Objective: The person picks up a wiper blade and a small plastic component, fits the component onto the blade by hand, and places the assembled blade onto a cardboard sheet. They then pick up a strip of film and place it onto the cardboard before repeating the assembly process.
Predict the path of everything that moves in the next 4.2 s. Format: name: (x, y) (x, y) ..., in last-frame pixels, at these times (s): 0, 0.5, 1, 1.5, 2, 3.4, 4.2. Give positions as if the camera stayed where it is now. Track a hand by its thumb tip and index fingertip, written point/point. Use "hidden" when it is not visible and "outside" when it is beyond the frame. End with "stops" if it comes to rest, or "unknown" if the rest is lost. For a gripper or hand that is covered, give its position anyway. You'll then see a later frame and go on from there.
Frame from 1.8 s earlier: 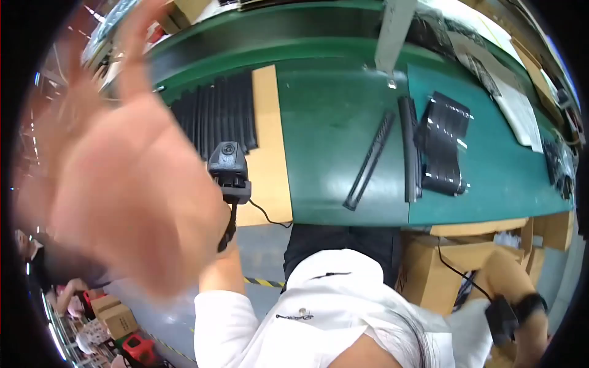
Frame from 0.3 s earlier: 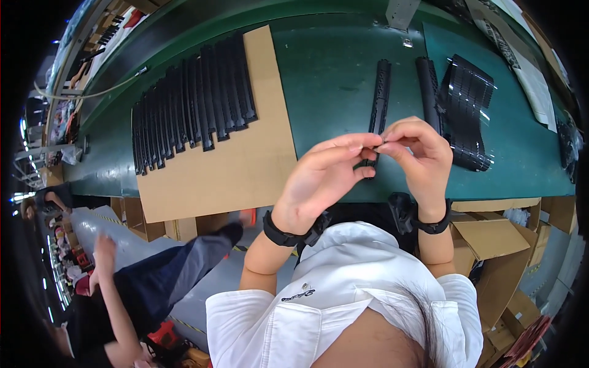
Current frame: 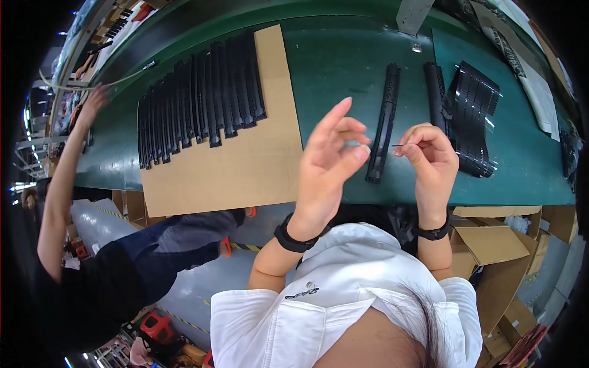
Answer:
long black plastic wiper blade: (386, 123) (386, 123) (384, 135) (392, 136) (445, 127) (448, 115) (462, 136)
small black adhesive piece: (398, 145) (386, 161) (282, 156) (326, 176) hidden hidden (400, 181)
left hand: (363, 149)/(366, 126) (374, 162)/(368, 156) (294, 195)/(275, 163) (323, 215)/(319, 181) (358, 205)/(358, 183) (402, 176)/(403, 153) (408, 189)/(405, 183)
right hand: (398, 146)/(403, 143) (397, 157)/(399, 158) (378, 156)/(401, 131) (398, 149)/(399, 138) (438, 147)/(425, 138) (408, 176)/(410, 172) (455, 144)/(440, 158)

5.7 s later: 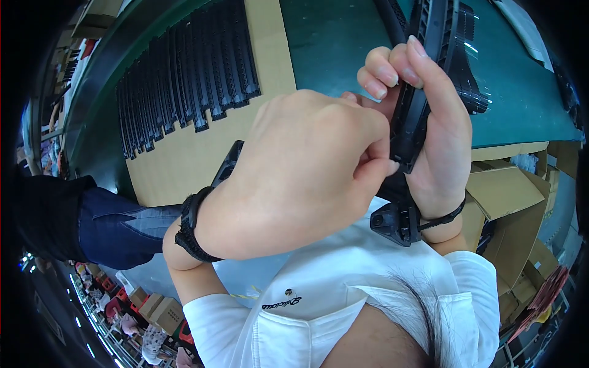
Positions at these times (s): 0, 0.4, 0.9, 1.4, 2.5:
long black plastic wiper blade: (427, 55) (430, 42) (439, 33) (491, 48) (520, 84)
left hand: (371, 163)/(360, 159) (384, 150)/(365, 155) (415, 164)/(404, 172) (393, 174)/(441, 162) (397, 180)/(425, 169)
right hand: (411, 41)/(416, 83) (421, 27)/(435, 64) (425, 18)/(441, 53) (485, 16)/(491, 69) (522, 34)/(513, 68)

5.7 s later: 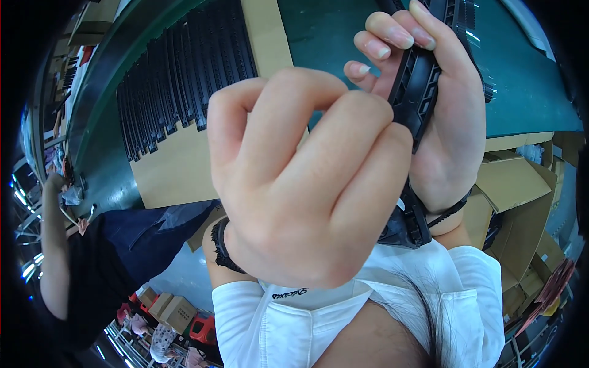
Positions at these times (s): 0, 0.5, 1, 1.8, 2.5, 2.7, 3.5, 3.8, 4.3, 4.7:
long black plastic wiper blade: hidden hidden (401, 38) (377, 5) (245, 36) (254, 27) stops
clear film sheet with black stickers: (475, 51) (475, 51) (475, 51) (475, 51) (475, 51) (475, 51) (475, 51) (481, 36) hidden (330, 61)

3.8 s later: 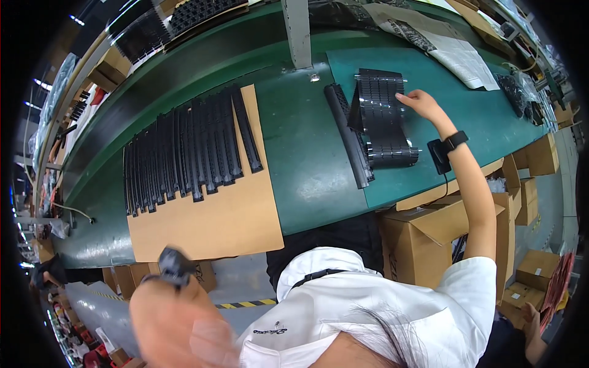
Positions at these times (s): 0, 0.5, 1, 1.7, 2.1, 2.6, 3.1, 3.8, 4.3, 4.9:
clear film sheet with black stickers: (384, 118) (361, 96) (284, 160) (307, 155) (308, 153) (299, 144) (291, 146) (289, 143) (287, 133) (287, 133)
bunch of black wiper blades: hidden hidden hidden (360, 84) (360, 84) (378, 101) (385, 111) (382, 110) (380, 108) (371, 111)
left hand: outside (348, 151)/(335, 111) (272, 186)/(249, 156) (289, 193)/(296, 156) (296, 199)/(303, 165) (319, 197)/(314, 160) (313, 185)/(303, 149) (289, 123)/(284, 97) (311, 139)/(305, 127) (319, 165)/(314, 150)
right hand: (401, 94)/(409, 93) (400, 43)/(382, 25) (286, 72)/(282, 57) (305, 91)/(311, 101) (286, 55)/(280, 48) (375, 88)/(392, 92) (386, 99)/(393, 104) (385, 96)/(387, 100) (386, 88)/(389, 90) (370, 107)/(389, 104)

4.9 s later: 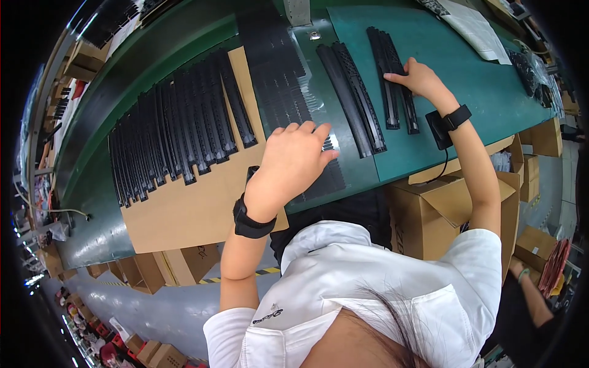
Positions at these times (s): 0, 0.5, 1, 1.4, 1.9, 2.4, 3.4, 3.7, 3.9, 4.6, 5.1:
bunch of black wiper blades: (395, 80) (382, 82) (373, 82) (285, 106) (281, 121) (313, 121) (338, 101) (349, 106) (353, 109) (361, 115) (364, 121)
small black adhesive piece: hidden hidden hidden hidden hidden hidden hidden hidden (312, 131) (315, 158) (320, 163)
left hand: (331, 154)/(324, 133) (326, 167)/(317, 145) (330, 146)/(319, 134) (317, 109)/(318, 110) (296, 138)/(294, 147) (294, 138)/(284, 138) (317, 130)/(317, 127) (315, 128)/(314, 125) (309, 127)/(308, 125) (313, 166)/(307, 164) (320, 168)/(312, 169)
right hand: (389, 73)/(410, 71) (378, 76)/(391, 78) (372, 70)/(376, 72) (295, 72)/(297, 65) (301, 98)/(294, 92) (332, 100)/(311, 100) (350, 91)/(334, 75) (359, 89)/(345, 69) (368, 90)/(354, 67) (378, 88)/(365, 61) (378, 92)/(363, 65)

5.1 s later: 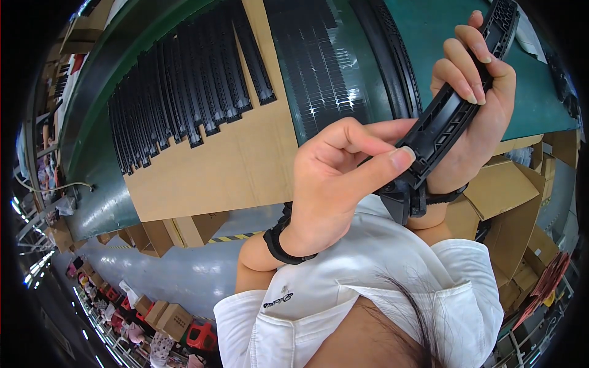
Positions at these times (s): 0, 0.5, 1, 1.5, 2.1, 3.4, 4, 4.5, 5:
bunch of black wiper blades: (466, 94) (461, 89) (451, 84) (450, 79) (448, 81) (474, 98) (440, 79) (436, 78) (422, 76)
small black adhesive piece: (403, 146) (402, 144) (401, 141) hidden hidden (388, 134) hidden hidden hidden
left hand: (401, 155)/(388, 154) (401, 155)/(387, 142) (388, 151)/(387, 136) (376, 155)/(390, 149) (379, 154)/(385, 147) (373, 137)/(370, 130) (387, 158)/(381, 148) (379, 147)/(371, 132) (384, 157)/(380, 153)
right hand: (491, 60)/(473, 16) (486, 58)/(465, 14) (470, 49)/(452, 15) (460, 36)/(446, 17) (458, 56)/(442, 19) (492, 87)/(495, 51) (450, 52)/(436, 20) (446, 53)/(434, 22) (430, 51)/(414, 21)

